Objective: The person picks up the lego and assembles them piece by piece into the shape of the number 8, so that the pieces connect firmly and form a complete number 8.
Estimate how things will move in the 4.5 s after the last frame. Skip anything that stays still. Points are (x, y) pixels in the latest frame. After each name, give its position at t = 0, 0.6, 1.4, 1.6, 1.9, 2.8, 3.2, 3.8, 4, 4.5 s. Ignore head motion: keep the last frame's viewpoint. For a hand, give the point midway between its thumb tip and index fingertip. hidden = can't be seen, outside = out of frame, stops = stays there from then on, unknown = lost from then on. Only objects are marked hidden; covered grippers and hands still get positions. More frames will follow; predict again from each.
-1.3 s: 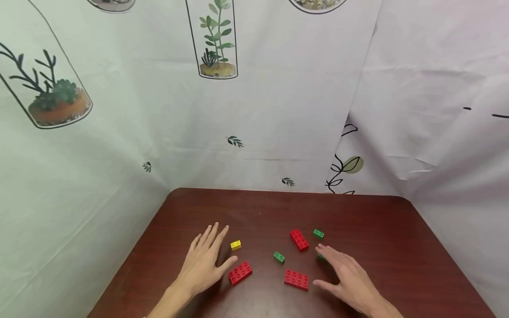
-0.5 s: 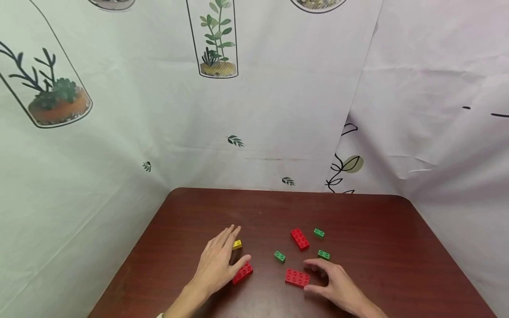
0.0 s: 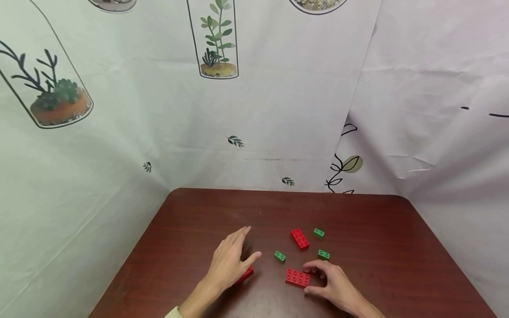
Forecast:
left hand: (251, 244) (262, 246) (277, 257) stops

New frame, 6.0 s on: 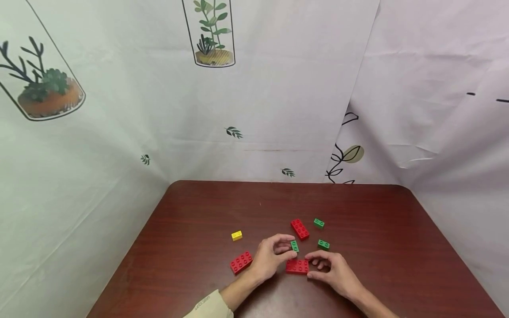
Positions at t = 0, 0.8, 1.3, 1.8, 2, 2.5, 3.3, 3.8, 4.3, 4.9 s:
small green lego brick: (294, 246) (306, 257) stops
left hand: (293, 250) (305, 261) (306, 265) (306, 266) (306, 266) (306, 267) (306, 267) (306, 267) (305, 260) (273, 228)

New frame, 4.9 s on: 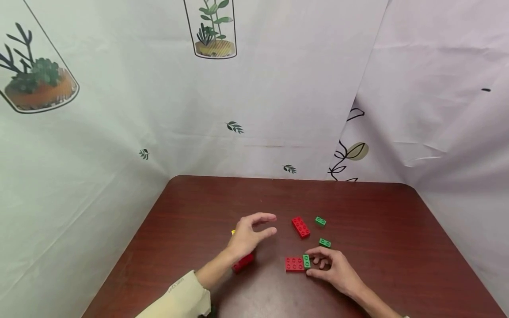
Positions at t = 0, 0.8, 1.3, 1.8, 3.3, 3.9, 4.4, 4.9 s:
small yellow lego brick: (233, 232) (233, 232) (237, 233) (237, 235) (240, 229) (266, 225) (280, 240) (286, 255)
left hand: (273, 227) (231, 223) (230, 232) (234, 238) (238, 232) (264, 229) (279, 244) (285, 259)

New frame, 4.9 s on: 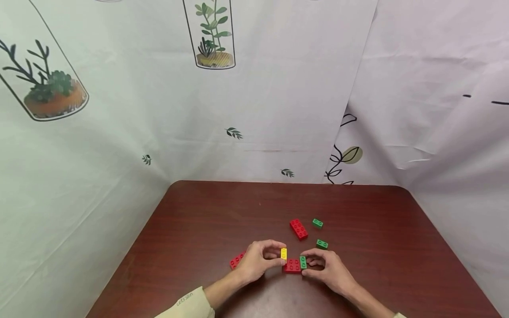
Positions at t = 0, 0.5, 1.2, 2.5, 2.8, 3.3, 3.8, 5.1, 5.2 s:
left hand: (283, 258) (284, 264) (285, 266) (285, 266) (285, 266) (271, 252) (246, 248) (234, 266) (234, 267)

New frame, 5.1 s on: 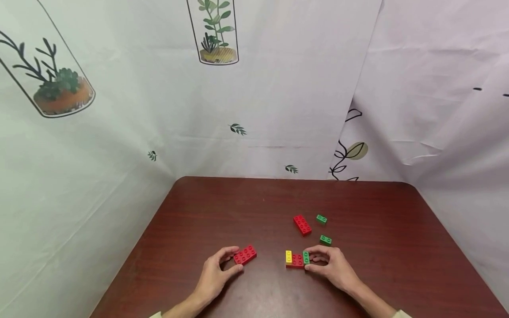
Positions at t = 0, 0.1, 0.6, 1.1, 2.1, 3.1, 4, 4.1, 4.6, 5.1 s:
large red lego brick: (245, 255) (245, 255) (245, 256) (246, 257) (246, 250) (269, 233) (293, 242) (295, 244) (298, 252) (298, 253)
left hand: (237, 261) (237, 262) (238, 263) (237, 263) (236, 254) (261, 236) (286, 244) (288, 246) (290, 253) (290, 255)

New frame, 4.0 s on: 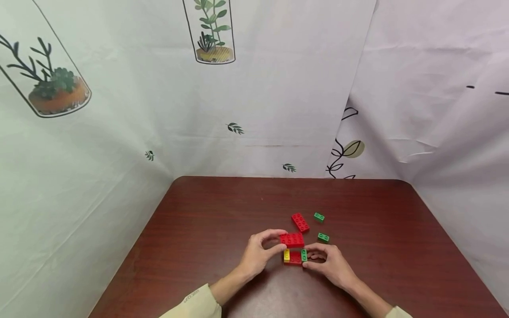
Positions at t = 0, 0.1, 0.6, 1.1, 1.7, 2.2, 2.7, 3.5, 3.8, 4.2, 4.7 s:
large red lego brick: (291, 240) (292, 242) (296, 250) stops
left hand: (284, 242) (285, 244) (288, 251) stops

